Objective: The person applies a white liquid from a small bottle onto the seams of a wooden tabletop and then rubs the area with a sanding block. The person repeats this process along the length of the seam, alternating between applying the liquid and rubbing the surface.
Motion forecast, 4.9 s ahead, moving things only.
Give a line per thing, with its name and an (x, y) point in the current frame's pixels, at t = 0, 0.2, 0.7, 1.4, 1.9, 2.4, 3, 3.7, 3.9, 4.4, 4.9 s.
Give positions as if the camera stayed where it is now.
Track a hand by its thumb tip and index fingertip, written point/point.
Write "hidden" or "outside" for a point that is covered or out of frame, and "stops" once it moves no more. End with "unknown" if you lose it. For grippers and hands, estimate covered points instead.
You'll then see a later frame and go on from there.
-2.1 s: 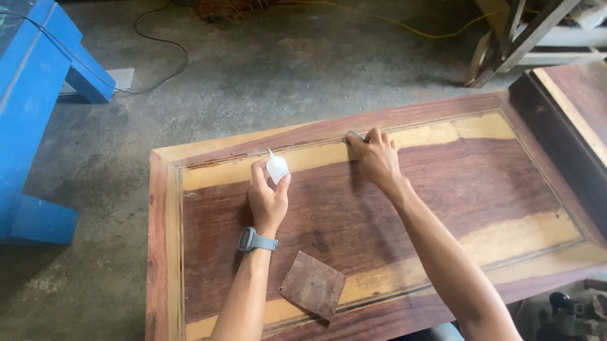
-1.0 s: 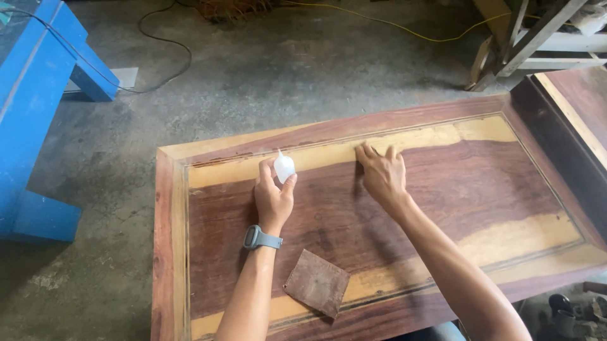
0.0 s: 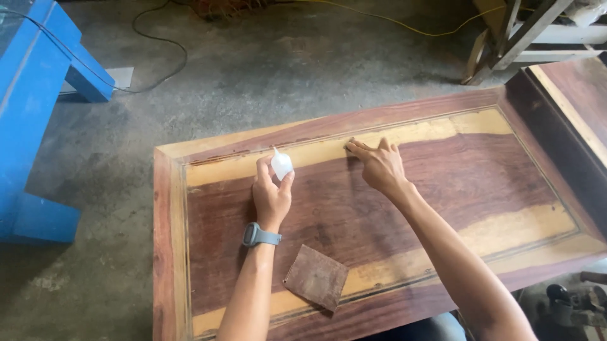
small white glue bottle: (281, 165) (282, 161) (282, 163) (281, 164) (312, 133) (327, 128) (330, 128) (329, 128) (328, 130) (319, 132) (321, 132)
small dark gray sandpaper piece: (352, 145) (350, 130) (351, 142) (352, 145) (428, 137) stops
left hand: (292, 171)/(274, 156) (293, 171)/(274, 157) (293, 171)/(274, 155) (292, 171)/(274, 156) (309, 145)/(313, 123) (316, 135)/(328, 120) (314, 134)/(328, 121) (313, 136)/(327, 121) (311, 137)/(326, 122) (300, 140)/(316, 124) (305, 140)/(320, 124)
right hand: (371, 161)/(348, 145) (369, 152)/(346, 136) (370, 159)/(348, 143) (371, 167)/(348, 146) (428, 157)/(425, 136) (427, 151)/(426, 136) stops

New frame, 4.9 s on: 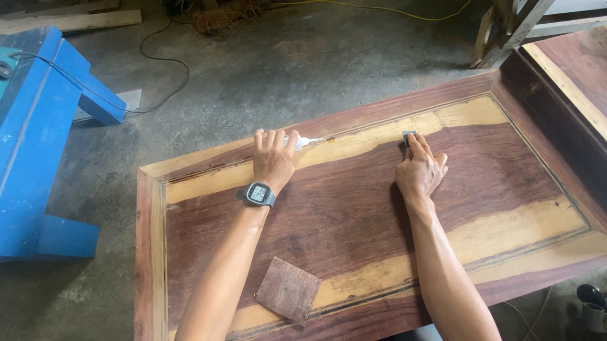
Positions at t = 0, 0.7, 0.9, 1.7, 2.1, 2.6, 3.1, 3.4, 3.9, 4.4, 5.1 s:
small white glue bottle: (297, 142) (286, 149) (288, 160) (294, 165) (292, 167) (291, 170) (292, 169) (290, 168) (293, 172) stops
small dark gray sandpaper piece: (409, 137) (410, 137) (411, 137) (385, 122) (387, 113) (390, 116) (389, 126) (392, 110) (391, 120) (389, 114) (383, 125)
left hand: (282, 152)/(294, 135) (292, 160)/(281, 139) (299, 168)/(282, 151) (304, 176)/(287, 161) (303, 178)/(286, 166) stops
right hand: (409, 152)/(409, 138) (409, 153)/(410, 137) (410, 153)/(409, 137) (394, 149)/(384, 126) (395, 142)/(387, 120) (406, 139)/(390, 121) (406, 148)/(389, 130) (395, 129)/(393, 122) (406, 133)/(388, 122) (403, 135)/(383, 121) (399, 147)/(379, 127)

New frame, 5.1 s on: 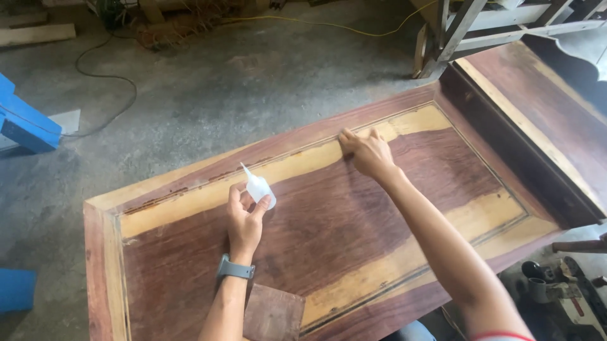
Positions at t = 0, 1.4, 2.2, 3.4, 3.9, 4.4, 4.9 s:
small white glue bottle: (259, 189) (298, 182) (378, 144) (388, 140) (379, 141) (375, 144) (375, 144)
small dark gray sandpaper piece: (344, 135) (344, 209) stops
left hand: (268, 194)/(252, 183) (292, 203)/(279, 182) (290, 201)/(290, 194) stops
right hand: (360, 154)/(340, 136) (304, 194)/(312, 166) (371, 142)/(380, 141) (399, 134)/(384, 136) (373, 142)/(385, 136) (367, 145)/(381, 140) (367, 145)/(381, 139)

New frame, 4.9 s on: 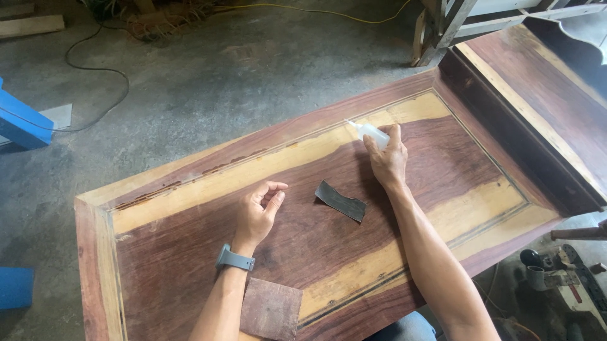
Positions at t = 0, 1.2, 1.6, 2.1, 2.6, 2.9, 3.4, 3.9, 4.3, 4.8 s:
small white glue bottle: (374, 135) (373, 136) (382, 130) (401, 124) (406, 120) (418, 121) (409, 121) stops
small dark gray sandpaper piece: (340, 201) (340, 201) (340, 201) (340, 201) (338, 193) (322, 171) (305, 148) (342, 154) (341, 139) (345, 143)
left hand: (283, 193)/(287, 187) (283, 193)/(287, 187) (282, 193)/(286, 187) (310, 205)/(303, 186) (310, 181)/(305, 185) (289, 175)/(286, 172) (287, 179)/(285, 166) (330, 177)/(333, 160) (328, 161)/(331, 142) (329, 161)/(336, 145)
right hand: (366, 137)/(380, 130) (365, 137)/(379, 130) (380, 131)/(390, 127) (400, 124)/(408, 124) (405, 121)/(413, 121) (417, 117)/(422, 121) (401, 120)/(415, 117) (405, 118)/(416, 119) stops

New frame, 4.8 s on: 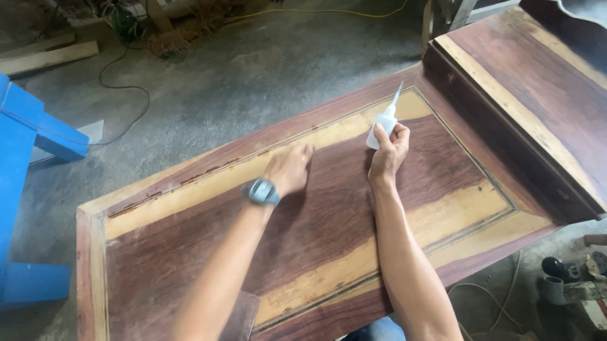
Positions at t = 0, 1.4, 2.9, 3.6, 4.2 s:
small white glue bottle: (383, 127) (390, 127) (396, 131) stops
small dark gray sandpaper piece: (309, 153) (313, 156) (341, 134) (335, 111) (337, 107)
left hand: (301, 170)/(310, 155) (312, 169)/(320, 156) (339, 146)/(343, 140) (328, 125)/(335, 124) (339, 114)/(332, 124)
right hand: (377, 125)/(387, 124) (387, 122)/(394, 123) (395, 125)/(403, 128) stops

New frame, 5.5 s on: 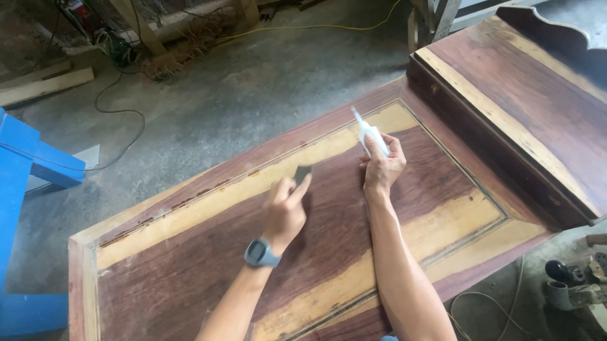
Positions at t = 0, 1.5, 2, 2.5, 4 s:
small white glue bottle: (372, 138) (353, 148) stops
small dark gray sandpaper piece: (303, 175) (289, 181) stops
left hand: (295, 194)/(308, 176) (286, 197)/(292, 185) stops
right hand: (368, 135)/(377, 135) (345, 146)/(357, 143) stops

